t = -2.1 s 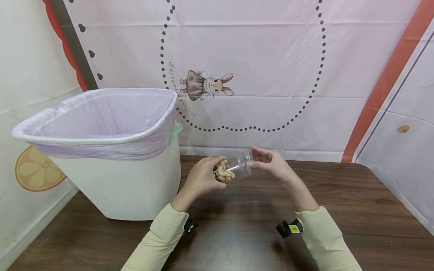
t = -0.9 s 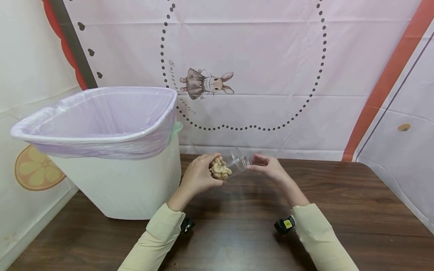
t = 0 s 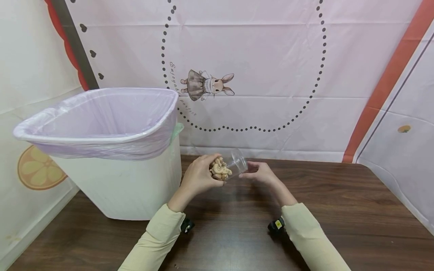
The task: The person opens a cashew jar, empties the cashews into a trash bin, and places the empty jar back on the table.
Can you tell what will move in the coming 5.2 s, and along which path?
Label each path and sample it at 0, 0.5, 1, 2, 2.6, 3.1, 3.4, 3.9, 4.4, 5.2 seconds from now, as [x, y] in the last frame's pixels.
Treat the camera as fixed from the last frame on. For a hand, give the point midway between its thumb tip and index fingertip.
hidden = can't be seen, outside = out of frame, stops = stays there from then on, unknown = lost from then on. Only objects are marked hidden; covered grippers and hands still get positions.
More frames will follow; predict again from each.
clear plastic jar: [227, 166] [228, 165] [228, 165] [229, 165] [229, 164] [227, 163] [223, 163] [215, 162] [203, 166] [181, 171]
clear round jar lid: [244, 170] [241, 175] [241, 180] [241, 184] stops
bunch of cashews: [220, 169] [220, 169] [221, 169] [221, 169] [221, 167] [219, 167] [215, 167] [209, 168] [196, 173] [174, 181]
left hand: [221, 170] [221, 170] [221, 170] [222, 169] [223, 167] [222, 167] [220, 167] [212, 167] [201, 172] [180, 178]
right hand: [241, 170] [235, 178] [235, 181] [236, 179] [238, 172] [234, 161] [231, 153] [220, 143] [209, 127] [193, 100]

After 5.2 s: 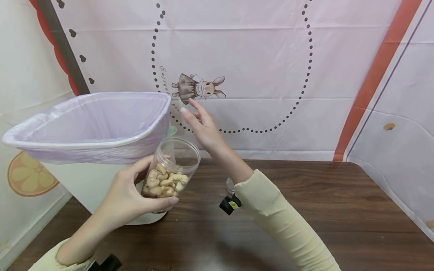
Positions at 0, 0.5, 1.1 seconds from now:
clear plastic jar: [170, 172] [158, 176] [135, 177]
bunch of cashews: [164, 183] [153, 186] [130, 185]
left hand: [169, 180] [160, 181] [133, 194]
right hand: [182, 103] [169, 96] [152, 104]

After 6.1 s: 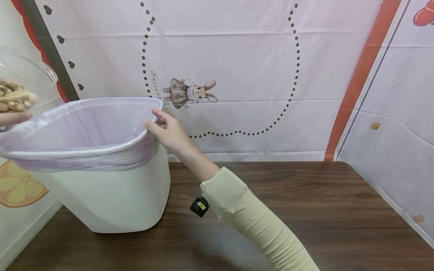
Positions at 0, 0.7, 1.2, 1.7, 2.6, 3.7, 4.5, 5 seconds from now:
clear plastic jar: hidden hidden [44, 104] [48, 106] [52, 110] stops
bunch of cashews: hidden hidden [32, 111] [36, 113] [42, 114] [47, 114] [47, 113] [54, 115]

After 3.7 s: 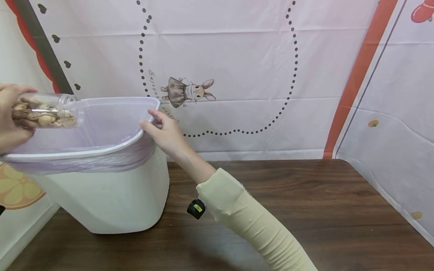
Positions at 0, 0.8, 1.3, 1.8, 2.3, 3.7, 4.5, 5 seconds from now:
clear plastic jar: [47, 111] [47, 110] [49, 110] [50, 111] [50, 111] [52, 109] [57, 110] [59, 110]
bunch of cashews: [42, 114] [42, 114] [50, 116] [53, 117] [53, 117] [54, 118] [57, 120] [68, 124]
left hand: [25, 107] [23, 104] [24, 104] [28, 104] [26, 104] [28, 100] [32, 102] [33, 102]

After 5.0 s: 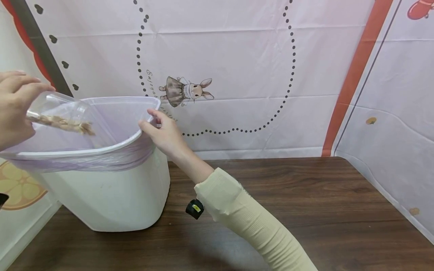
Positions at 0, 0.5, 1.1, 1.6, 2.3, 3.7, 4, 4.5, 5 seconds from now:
clear plastic jar: [57, 111] [58, 110] [59, 111] [60, 111] [61, 110] [69, 104] [71, 101] [83, 92] [89, 84]
left hand: [30, 102] [34, 101] [38, 102] [40, 105] [44, 105] [51, 99] [54, 98] [66, 92] [78, 88]
right hand: [140, 115] [140, 115] [141, 115] [141, 115] [141, 115] [140, 114] [140, 114] [146, 116] [161, 120]

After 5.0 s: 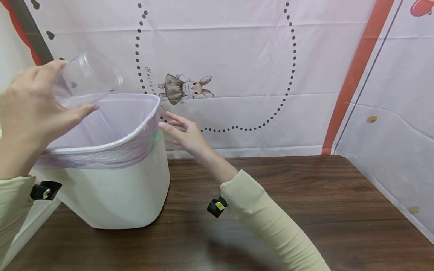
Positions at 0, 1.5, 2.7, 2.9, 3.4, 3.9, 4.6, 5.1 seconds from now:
clear plastic jar: [86, 81] [110, 60] [186, 110] [191, 116] [197, 132] [201, 141] [203, 153] [202, 161]
left hand: [74, 85] [116, 75] [189, 117] [194, 123] [199, 135] [200, 144] [202, 158] [199, 164]
right hand: [160, 118] [199, 123] [224, 134] [226, 135] [230, 139] [234, 144] [239, 150] [242, 154]

